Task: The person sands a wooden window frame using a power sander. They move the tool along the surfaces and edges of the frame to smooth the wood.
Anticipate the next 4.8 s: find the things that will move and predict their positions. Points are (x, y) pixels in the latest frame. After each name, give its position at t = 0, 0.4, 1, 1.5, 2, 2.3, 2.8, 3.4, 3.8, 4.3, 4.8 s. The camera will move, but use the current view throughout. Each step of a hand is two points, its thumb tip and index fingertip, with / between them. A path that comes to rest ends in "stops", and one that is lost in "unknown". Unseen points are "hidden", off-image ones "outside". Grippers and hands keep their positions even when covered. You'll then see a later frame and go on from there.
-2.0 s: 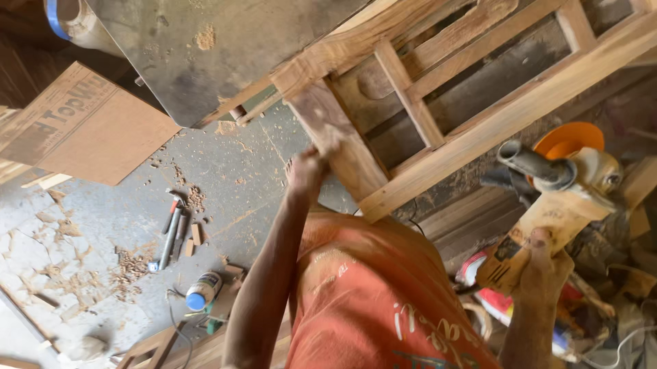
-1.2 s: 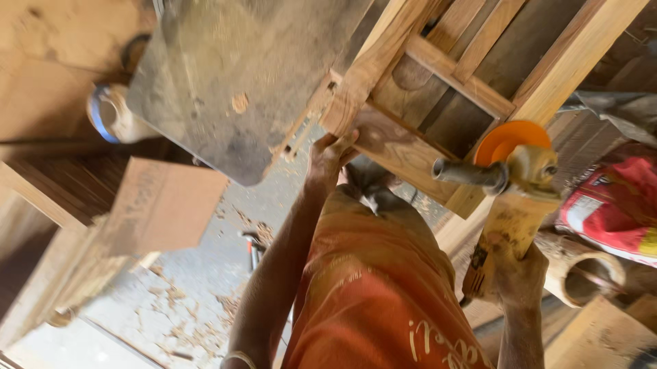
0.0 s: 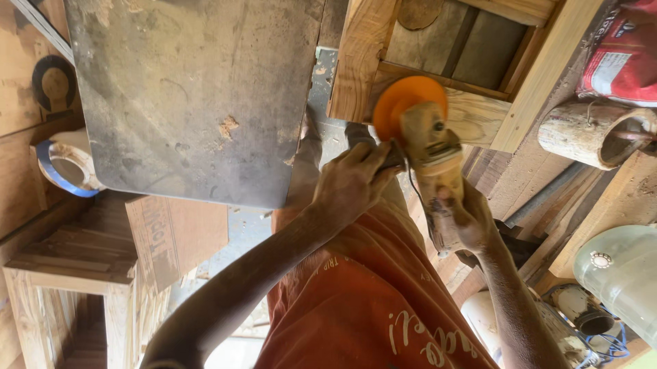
yellow power sander with orange disc: (433, 159) (459, 158) (442, 160) (453, 163) (394, 107) (413, 53) (384, 121) (460, 161) (493, 184) (401, 121) (517, 147)
left hand: (399, 170)/(388, 143) (420, 169)/(410, 144) (406, 176)/(393, 145) (416, 177)/(401, 146) (353, 132)/(338, 106) (360, 64)/(349, 44) (349, 131)/(338, 109) (432, 161)/(421, 132) (468, 182)/(459, 156) (383, 133)/(373, 110) (491, 141)/(483, 114)
right hand: (445, 186)/(438, 184) (468, 183)/(458, 185) (450, 180)/(450, 179) (458, 182)/(452, 176) (411, 136)/(409, 127) (427, 82)/(421, 93) (398, 169)/(404, 126) (470, 182)/(455, 179) (502, 204)/(481, 199) (423, 155)/(420, 151) (528, 172)/(491, 178)

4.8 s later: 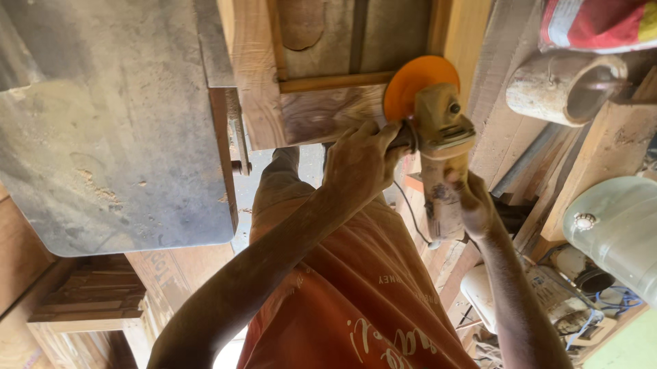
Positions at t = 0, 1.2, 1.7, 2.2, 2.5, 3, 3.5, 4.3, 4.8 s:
yellow power sander with orange disc: (443, 146) (349, 159) (418, 149) (351, 147) (412, 155) (433, 149) (313, 153) outside (288, 80)
left hand: (402, 153)/(390, 126) (301, 186)/(287, 164) (365, 168)/(351, 147) (302, 181)/(290, 161) (362, 183)/(348, 159) (384, 165)/(371, 149) (258, 199)/(239, 178) outside (236, 123)/(221, 105)
right hand: (453, 173)/(429, 178) (360, 184)/(360, 174) (430, 172)/(414, 183) (366, 174)/(371, 168) (430, 184)/(420, 185) (449, 162)/(433, 171) (336, 171)/(346, 163) outside (311, 106)/(331, 107)

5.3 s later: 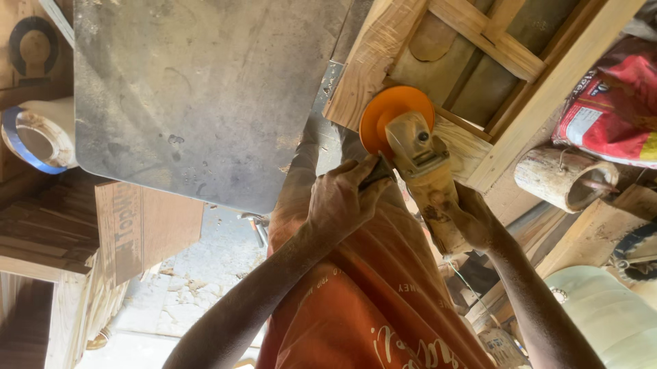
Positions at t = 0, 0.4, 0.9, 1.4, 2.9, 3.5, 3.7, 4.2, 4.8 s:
yellow power sander with orange disc: (423, 172) (475, 200) (389, 141) (462, 199) (390, 126) outside outside outside (405, 88)
left hand: (386, 181)/(373, 155) (446, 195)/(437, 179) (356, 158)/(347, 137) (441, 195)/(435, 170) (359, 140)/(344, 114) outside outside outside (367, 104)/(352, 73)
right hand: (440, 193)/(429, 192) (489, 223)/(460, 223) (407, 174)/(401, 170) (472, 225)/(447, 221) (411, 155)/(409, 149) (511, 9)/(486, 44) outside outside (428, 117)/(422, 125)

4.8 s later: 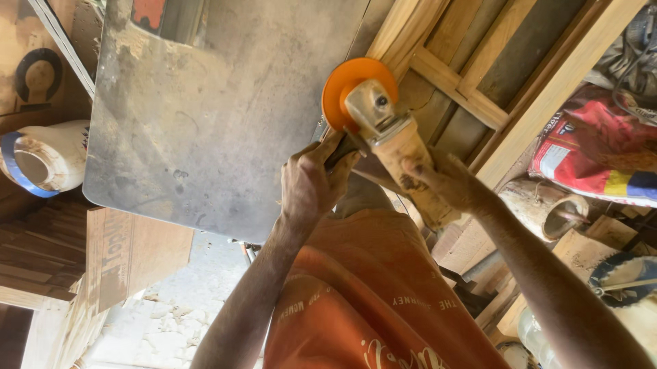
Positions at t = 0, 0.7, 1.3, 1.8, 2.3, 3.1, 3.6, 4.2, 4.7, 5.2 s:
yellow power sander with orange disc: (390, 135) (412, 210) (469, 249) (515, 284) (512, 264) (479, 232) (394, 185) (443, 222) (500, 246) (508, 279)
wooden window frame: (498, 36) (498, 36) (498, 36) (498, 36) (521, 17) (507, 98) stops
left hand: (357, 154)/(343, 127) (379, 226)/(368, 201) (454, 255)/(447, 233) (341, 175)/(357, 167) (355, 142)/(346, 135) (352, 192)/(357, 191) (357, 198)/(349, 181) (422, 232)/(417, 208) (484, 248)/(483, 230) (420, 158)/(383, 116)
right hand: (410, 162)/(406, 167) (424, 234)/(412, 229) (482, 269)/(459, 266) (495, 283)/(477, 276) (503, 285)/(491, 278) (465, 271)/(462, 267) (406, 218)/(402, 204) (453, 247)/(438, 237) (508, 272)/(486, 260) (519, 295)/(496, 284)

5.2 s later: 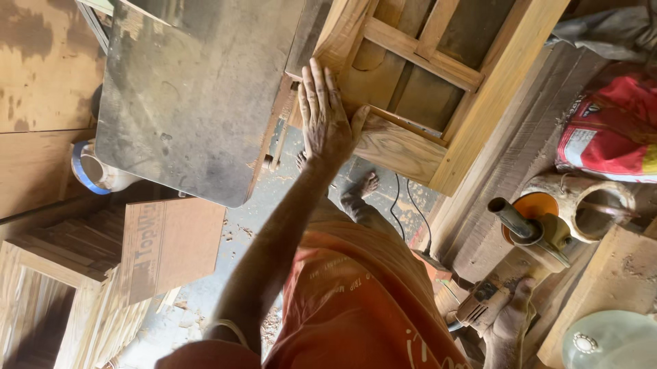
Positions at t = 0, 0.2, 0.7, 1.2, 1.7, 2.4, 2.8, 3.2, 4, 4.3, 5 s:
yellow power sander with orange disc: (518, 264) (518, 255) (534, 236) (554, 232) (587, 201) (431, 109) (335, 99) outside outside outside (332, 81)
left hand: (374, 105)/(330, 63) (398, 138)/(359, 102) (354, 117)/(306, 99) (472, 220)/(463, 168) (447, 190)/(435, 152) (376, 127)/(365, 127) (322, 139)/(305, 134) (362, 11)/(344, 8) outside outside (320, 125)/(305, 131)
right hand: (530, 282)/(506, 273) (528, 276)/(501, 264) (543, 261)/(506, 254) (565, 256)/(527, 248) (600, 224)/(565, 222) (471, 126)/(474, 121) (371, 96)/(376, 84) outside outside outside (351, 73)/(351, 63)

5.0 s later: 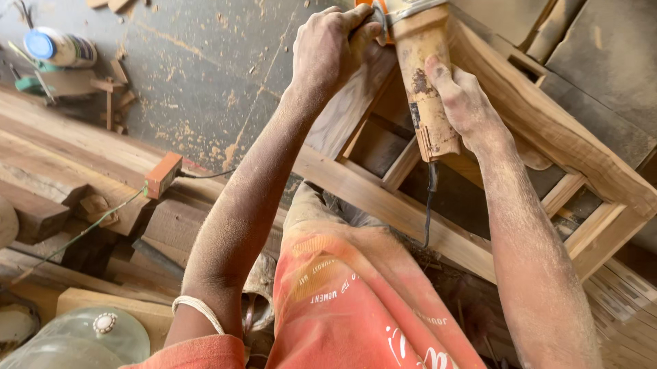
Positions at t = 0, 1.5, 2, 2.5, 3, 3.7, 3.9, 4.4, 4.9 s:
yellow power sander with orange disc: (421, 46) (457, 289) (510, 328) (531, 337) (449, 240) (492, 110) (521, 129) (590, 192) (618, 213)
wooden window frame: (467, 154) (467, 154) (467, 154) (467, 154) (467, 154) (463, 172) (457, 171) (482, 175) (482, 175)
left hand: (375, 26)/(367, 6) (442, 293)/(438, 274) (498, 325)/(496, 302) (512, 322)/(517, 312) (441, 243)/(435, 218) (401, 227)/(417, 206) (405, 232)/(417, 207) (503, 208)/(505, 173) (603, 197)/(615, 175)
right hand: (433, 64)/(426, 76) (470, 318)/(461, 298) (516, 353)/(500, 335) (537, 360)/(515, 346) (453, 275)/(452, 260) (489, 145)/(472, 155) (522, 165)/(502, 166) (591, 219)/(572, 213) (619, 240)/(593, 234)

